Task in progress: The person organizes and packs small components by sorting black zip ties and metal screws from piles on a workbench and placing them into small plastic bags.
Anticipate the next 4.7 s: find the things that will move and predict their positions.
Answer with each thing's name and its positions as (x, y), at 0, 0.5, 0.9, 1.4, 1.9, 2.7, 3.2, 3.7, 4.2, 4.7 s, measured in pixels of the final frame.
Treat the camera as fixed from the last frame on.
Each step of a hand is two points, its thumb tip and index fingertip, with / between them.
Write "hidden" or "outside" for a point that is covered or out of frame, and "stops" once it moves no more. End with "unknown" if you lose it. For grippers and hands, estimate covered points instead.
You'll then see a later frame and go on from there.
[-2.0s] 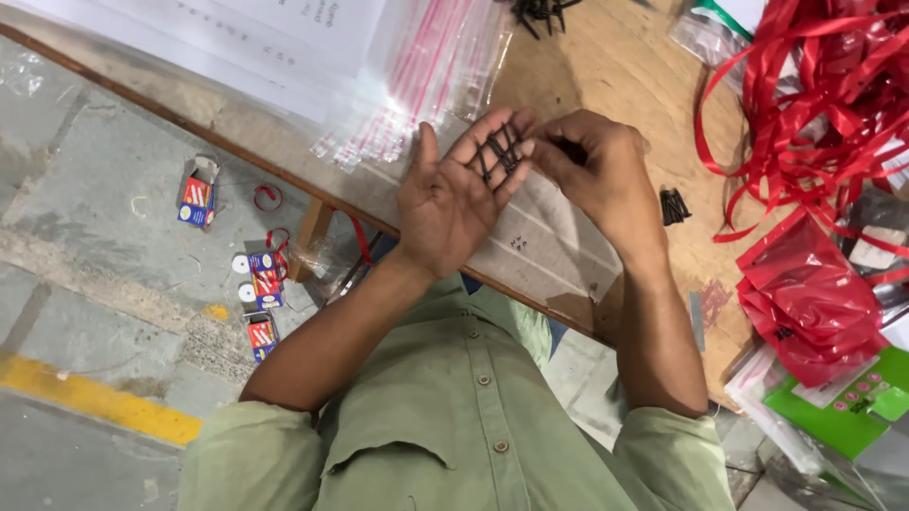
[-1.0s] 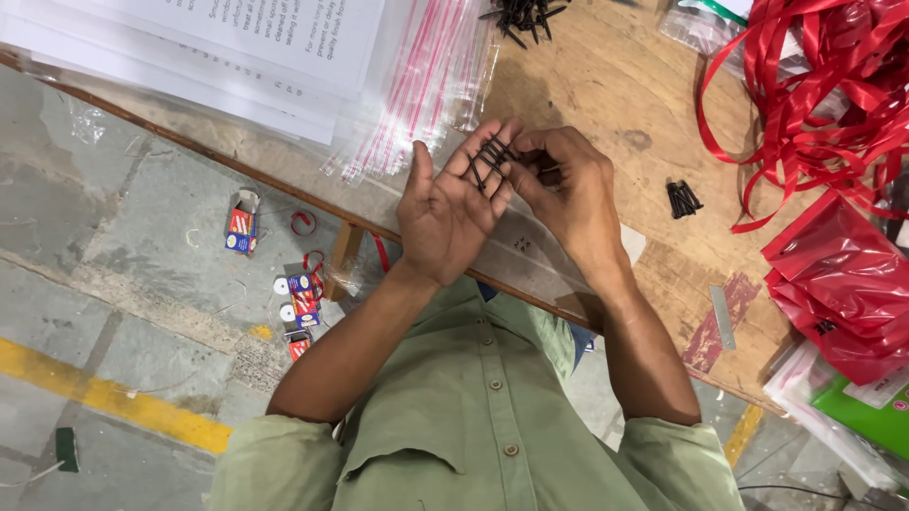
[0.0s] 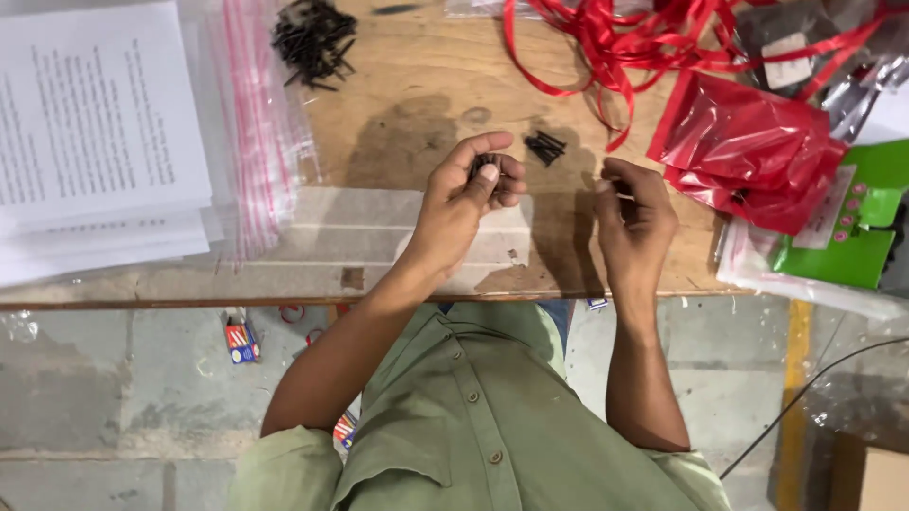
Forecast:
handful of black screws: (486, 166) (469, 199) (472, 199) (468, 187) (462, 183) (466, 188) (470, 193) (468, 195) (471, 199) (475, 200)
small bunch of black screws: (545, 146) (546, 149) (539, 134) (486, 160) (527, 134) (533, 146) (535, 163) (537, 165) stops
left hand: (494, 167)/(507, 140) (457, 183)/(472, 164) (457, 184)/(475, 165) (434, 172)/(471, 152) (456, 192)/(462, 147) (461, 194)/(465, 149) (464, 200)/(470, 155) (464, 202)/(470, 158) stops
right hand: (601, 186)/(605, 163) (549, 164)/(560, 142) (554, 149)/(564, 142) (493, 167)/(506, 171) (532, 136)/(517, 150) (544, 149)/(526, 161) (544, 162)/(525, 168) (546, 165)/(527, 169) stops

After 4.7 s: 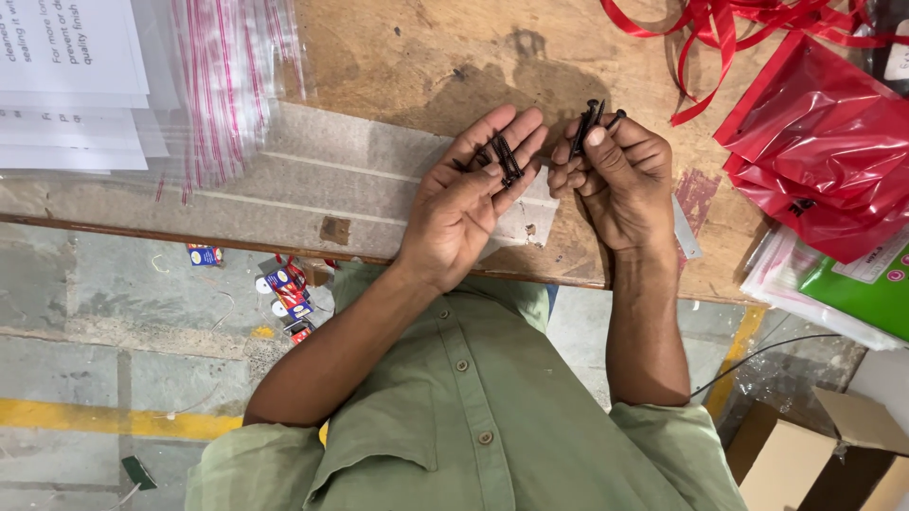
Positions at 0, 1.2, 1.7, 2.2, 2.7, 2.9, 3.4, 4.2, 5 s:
handful of black screws: (503, 159) (497, 161) (480, 161) (479, 161) (476, 158) (475, 162) (475, 163) (458, 162) (413, 163)
small bunch of black screws: (588, 126) (598, 102) (570, 62) (626, 70) (651, 78) (654, 79) (649, 78) (536, 74) hidden
left hand: (495, 166)/(510, 106) (489, 171)/(504, 110) (472, 173)/(488, 109) (470, 170)/(484, 108) (470, 174)/(483, 106) (469, 185)/(485, 106) (475, 190)/(484, 109) (454, 175)/(470, 107) (369, 141)/(409, 111)
right hand: (597, 130)/(575, 130) (596, 111)/(581, 118) (581, 74)/(589, 50) (618, 82)/(601, 76) (647, 95)/(625, 91) (649, 96)/(629, 91) (642, 95)/(624, 92) (552, 86)/(554, 59) (410, 47)/(403, 18)

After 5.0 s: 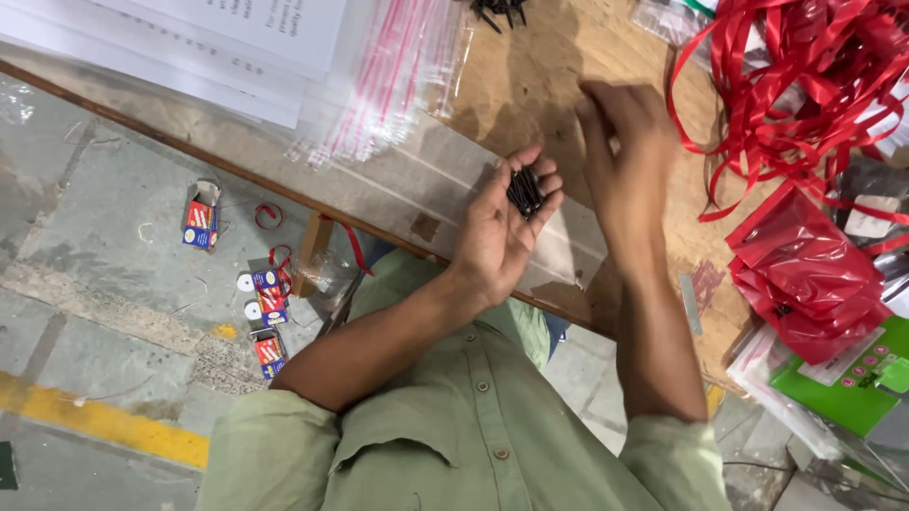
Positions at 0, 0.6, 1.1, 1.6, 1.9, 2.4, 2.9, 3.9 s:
handful of black screws: (524, 192) (471, 203) (505, 191) (590, 215) (639, 228) (640, 353) (655, 353) (651, 334)
small red plastic bag: (802, 258) (802, 258) (802, 258) (802, 258) (802, 258) (746, 303) (819, 270) (692, 211)
left hand: (497, 163)/(535, 153) (445, 174)/(483, 167) (478, 163)/(516, 158) (630, 206)/(607, 170) (763, 291)/(762, 226) (749, 290)/(755, 301) (841, 226)/(869, 231) (670, 272)/(681, 239)
right hand: (579, 108)/(582, 88) (528, 18)/(531, 2) (549, 171)/(536, 143) (620, 192)/(586, 157) (665, 230)/(660, 201) (671, 351)/(660, 327) (695, 350)/(678, 329) (689, 324)/(662, 301)

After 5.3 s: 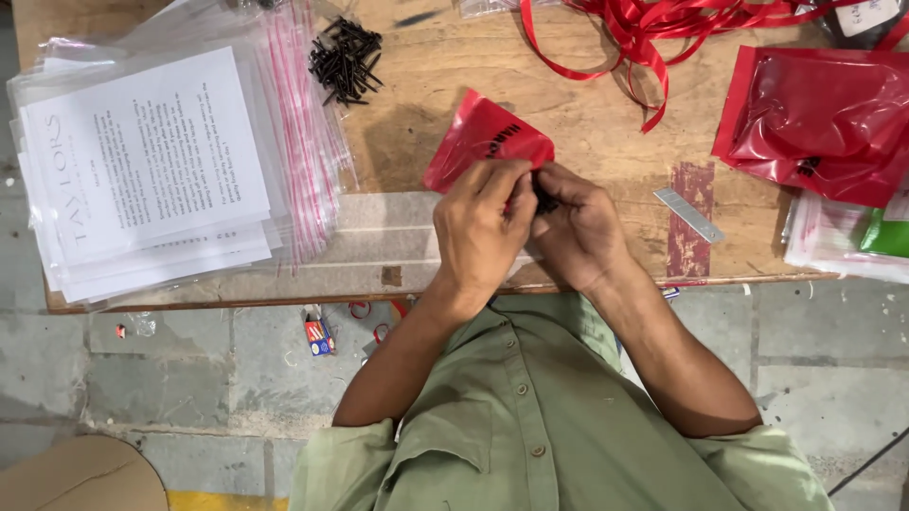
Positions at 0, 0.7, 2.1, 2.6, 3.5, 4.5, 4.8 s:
small red plastic bag: (490, 145) (540, 147) (544, 177) (539, 193) (515, 193) (561, 219) (550, 252)
left hand: (527, 180)/(526, 163) (521, 186)/(522, 156) (525, 216)/(514, 192) (507, 207)/(502, 179) (470, 192)/(464, 178) (507, 225)/(504, 203) (504, 242)/(512, 216)
right hand: (552, 175)/(531, 162) (607, 131)/(533, 130) (547, 214)/(546, 197) (562, 199)/(555, 189) (540, 195)/(536, 177) (534, 232)/(542, 202) (545, 233)/(538, 214)

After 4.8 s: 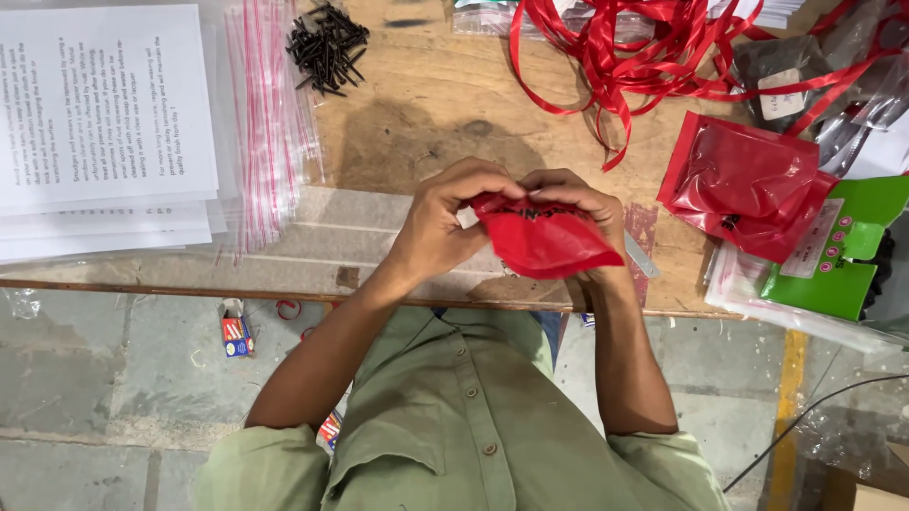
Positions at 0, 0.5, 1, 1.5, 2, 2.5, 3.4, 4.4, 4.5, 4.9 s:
small red plastic bag: (544, 237) (522, 175) (529, 183) (532, 186) (534, 195) (540, 195) (532, 196) (536, 198) (537, 200) (554, 201)
left hand: (501, 219)/(516, 193) (494, 172)/(483, 186) (471, 169)/(495, 168) (509, 170)/(497, 136) (499, 170)/(505, 159) (516, 181)/(509, 172) (504, 185)/(513, 173) (511, 193)/(520, 183) (523, 195)/(523, 183) (531, 195)/(539, 176)
right hand: (541, 217)/(538, 196) (553, 179)/(552, 167) (583, 181)/(571, 176) (573, 180)/(582, 164) (584, 184)/(583, 179) (579, 191)/(586, 173) (572, 198)/(568, 183) (563, 199)/(567, 187) (562, 198)/(568, 181) (538, 212)/(567, 160)

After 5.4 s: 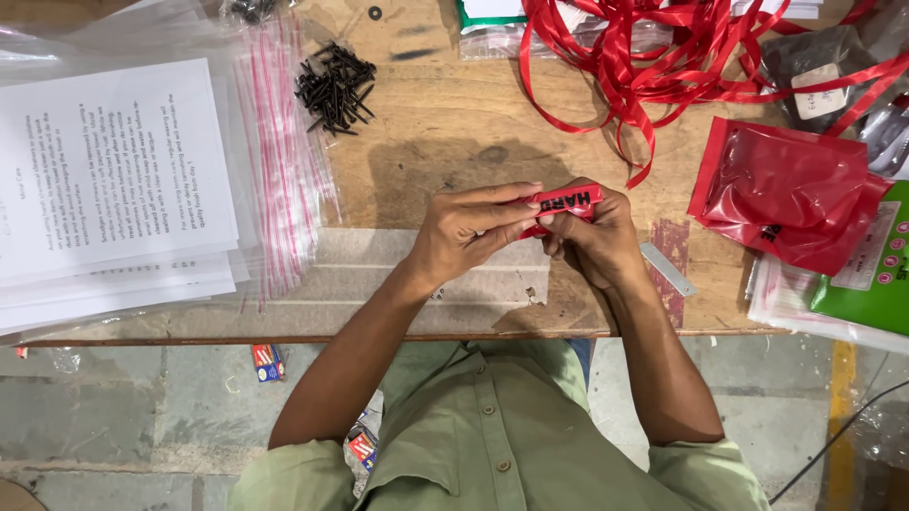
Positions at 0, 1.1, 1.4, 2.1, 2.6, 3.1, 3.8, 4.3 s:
small red plastic bag: (557, 206) (538, 214) (541, 218) (550, 204) (541, 210) (533, 205) (535, 216) (531, 208)
left hand: (525, 224)/(537, 207) (528, 234)/(528, 208) (526, 232)/(527, 196) (523, 214)/(520, 191) (516, 218)/(513, 192) (521, 196)/(518, 179) (498, 199)/(514, 189) (514, 207)/(516, 174)
right hand: (550, 217)/(549, 211) (538, 236)/(551, 193) (551, 225)/(554, 200) (544, 211)/(555, 179) (539, 212)/(548, 186) (539, 211)/(542, 180) (573, 194)/(565, 191) (559, 197)/(562, 175)

